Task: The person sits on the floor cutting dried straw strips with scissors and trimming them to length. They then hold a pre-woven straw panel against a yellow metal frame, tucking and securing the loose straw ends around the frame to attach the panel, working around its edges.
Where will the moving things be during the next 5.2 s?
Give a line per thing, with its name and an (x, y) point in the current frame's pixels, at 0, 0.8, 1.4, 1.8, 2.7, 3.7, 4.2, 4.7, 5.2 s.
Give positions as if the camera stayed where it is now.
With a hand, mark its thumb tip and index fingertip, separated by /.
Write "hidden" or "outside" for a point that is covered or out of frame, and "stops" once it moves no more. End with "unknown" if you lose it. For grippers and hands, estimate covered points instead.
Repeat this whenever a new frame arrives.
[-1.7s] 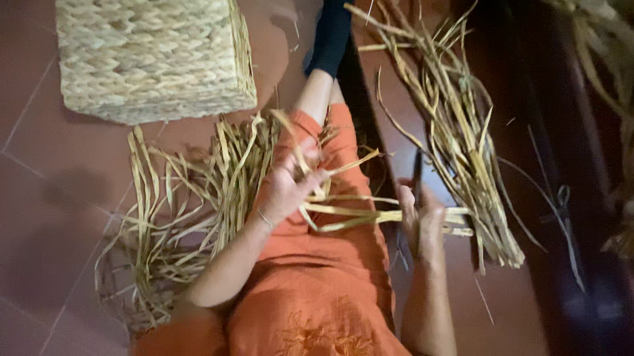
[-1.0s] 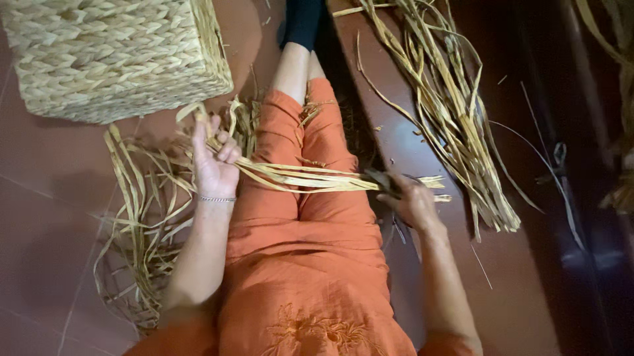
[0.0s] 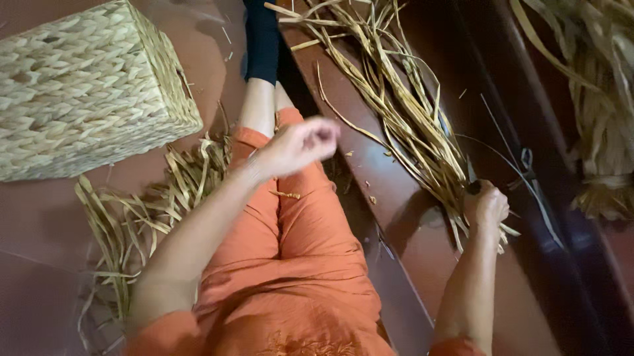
black metal scissors: (473, 182) (382, 169) (397, 147) (377, 139) (394, 140) (411, 154) (473, 260) (460, 284) (392, 294)
unfinished woven straw basket on yellow frame: hidden hidden outside outside outside outside (322, 85) (313, 111) (313, 111)
left hand: (340, 160)/(333, 115) (319, 27)/outside (320, 23)/outside (314, 8)/outside outside outside (191, 93)/(202, 95) (143, 81)/(74, 58) (306, 257)/(292, 228)
right hand: (459, 189)/(478, 181) (372, 175)/(387, 158) (391, 149)/(407, 137) (374, 148)/(383, 130) (384, 147)/(392, 129) (413, 143)/(420, 135) (532, 267)/(495, 225) (506, 291)/(469, 244) (417, 299)/(388, 267)

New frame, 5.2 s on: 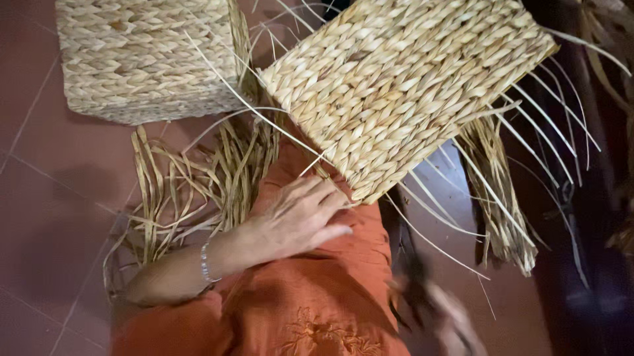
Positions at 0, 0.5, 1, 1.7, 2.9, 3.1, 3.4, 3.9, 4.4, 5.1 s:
black metal scissors: (418, 292) (377, 246) (379, 239) (383, 238) (378, 235) (376, 240) (385, 255) (377, 250) (367, 239) (364, 235)
left hand: (350, 232)/(343, 202) (342, 221)/(335, 219) (343, 218)/(336, 216) (345, 218)/(340, 216) (342, 218)/(337, 217) (338, 222)/(334, 218) (353, 211)/(348, 190) (352, 199)/(350, 193) (355, 203)/(353, 198) (355, 200)/(351, 199)
right hand: (445, 300)/(418, 266) (383, 251)/(366, 244) (378, 247)/(370, 234) (378, 249)/(372, 232) (369, 243)/(375, 231) (371, 250)/(376, 241) (406, 255)/(367, 249) (400, 248)/(352, 240) (396, 223)/(344, 233) (390, 222)/(345, 234)

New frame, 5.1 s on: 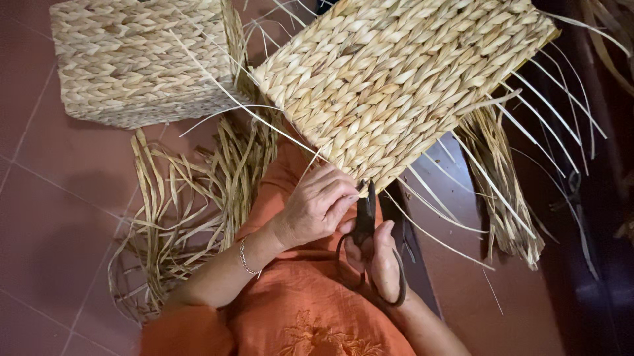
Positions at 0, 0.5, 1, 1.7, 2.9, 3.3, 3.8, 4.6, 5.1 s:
black metal scissors: (366, 232) (426, 259) (507, 268) (484, 167) (455, 147) (463, 160) (575, 155) (549, 63) (613, 30)
unfinished woven straw basket on yellow frame: (398, 81) (398, 81) (396, 76) (392, 71) (392, 71) (392, 71) (392, 71) (398, 75) outside
left hand: (354, 197)/(350, 196) (322, 206)/(322, 202) (341, 173)/(337, 176) (467, 111)/(462, 105) (469, 103)/(463, 101) (470, 56)/(465, 58) outside (316, 18)/(299, 44) outside
right hand: (391, 218)/(346, 231) (466, 267)/(398, 250) (553, 292)/(477, 244) (460, 183)/(493, 159) (431, 159)/(470, 128) (443, 162)/(458, 145) (552, 141)/(558, 132) (527, 63)/(538, 60) (572, 37)/(587, 17)

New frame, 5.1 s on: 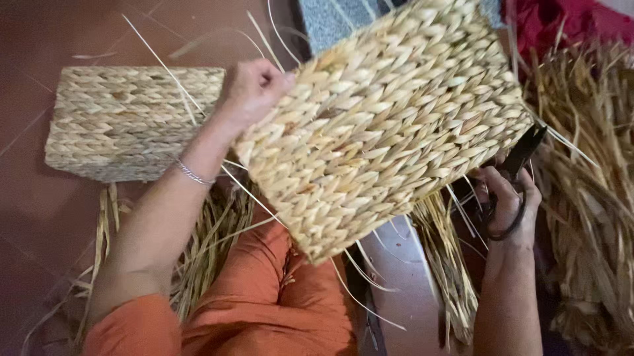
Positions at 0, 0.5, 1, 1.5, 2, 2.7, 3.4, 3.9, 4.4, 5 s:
black metal scissors: (509, 173) (473, 159) (489, 153) (439, 232) (434, 296) (434, 298) (429, 309) (423, 305) (420, 302) (453, 321)
unfinished woven straw basket on yellow frame: (381, 129) (331, 85) (310, 95) (270, 173) (309, 215) (315, 198) stops
left hand: (289, 80)/(281, 91) (202, 29)/(195, 36) (190, 44)/(180, 57) (181, 74)/(177, 71) (285, 120)/(281, 122) (404, 272)/(406, 269) (402, 265)/(396, 261) (406, 268)/(402, 263) (405, 265)/(398, 264) (395, 216)/(402, 215)
right hand: (484, 172)/(492, 161) (461, 150)/(447, 146) (480, 149)/(473, 138) (422, 221)/(423, 212) (415, 293)/(412, 293) (427, 301)/(422, 284) (409, 325)/(435, 293) (419, 325)/(431, 285) (415, 315)/(427, 279) (438, 329)/(451, 286)

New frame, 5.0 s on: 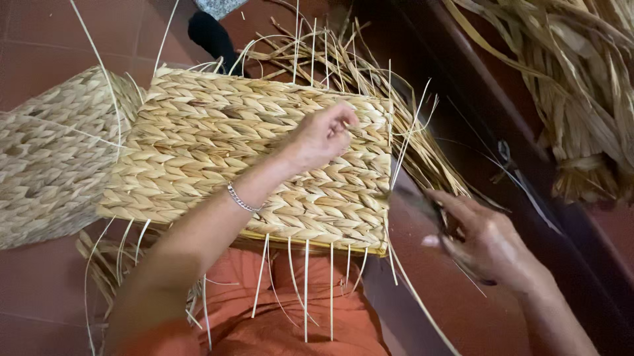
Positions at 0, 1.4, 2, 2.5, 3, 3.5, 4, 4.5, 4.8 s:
black metal scissors: (441, 220) (407, 157) (405, 151) (482, 165) (423, 179) (431, 187) (438, 178) (329, 184) (288, 181)
unfinished woven straw basket on yellow frame: (254, 160) (255, 155) (258, 152) (257, 157) (258, 159) (273, 164) (272, 152) (266, 142) (259, 144)
left hand: (346, 137)/(355, 132) (367, 133)/(362, 133) (357, 119)/(365, 122) (254, 125)/(255, 131) unknown
right hand: (426, 235)/(431, 185) (409, 180)/(409, 137) (408, 175)/(411, 135) (480, 164)/(459, 153) (422, 169)/(407, 166) (405, 187)/(417, 175) (420, 191)/(431, 155) (351, 204)/(330, 166) (294, 212)/(284, 165)

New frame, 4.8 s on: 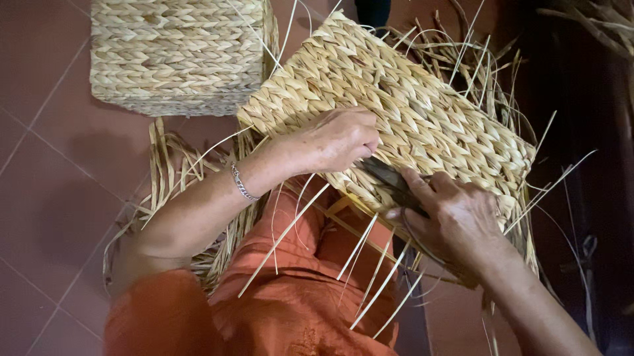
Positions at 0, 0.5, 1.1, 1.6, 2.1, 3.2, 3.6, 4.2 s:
black metal scissors: (398, 186) (392, 184) (548, 219) (572, 203) (627, 143) (555, 149) (523, 218) (540, 217)
unfinished woven straw basket on yellow frame: (388, 138) (388, 138) (390, 148) (389, 122) (398, 42) (306, 103) (327, 181) (339, 151)
left hand: (371, 151)/(364, 151) (374, 148)/(369, 150) (296, 49)/(281, 74) (257, 36)/(259, 45) outside (103, 62)/(122, 56) (184, 133)/(177, 113) (163, 113)/(166, 100)
right hand: (392, 217)/(399, 169) (387, 201)/(394, 162) (531, 203)/(548, 206) (540, 200)/(549, 196) (568, 151)/(610, 122) (507, 163)/(533, 121) (484, 220)/(513, 192) (503, 212)/(531, 189)

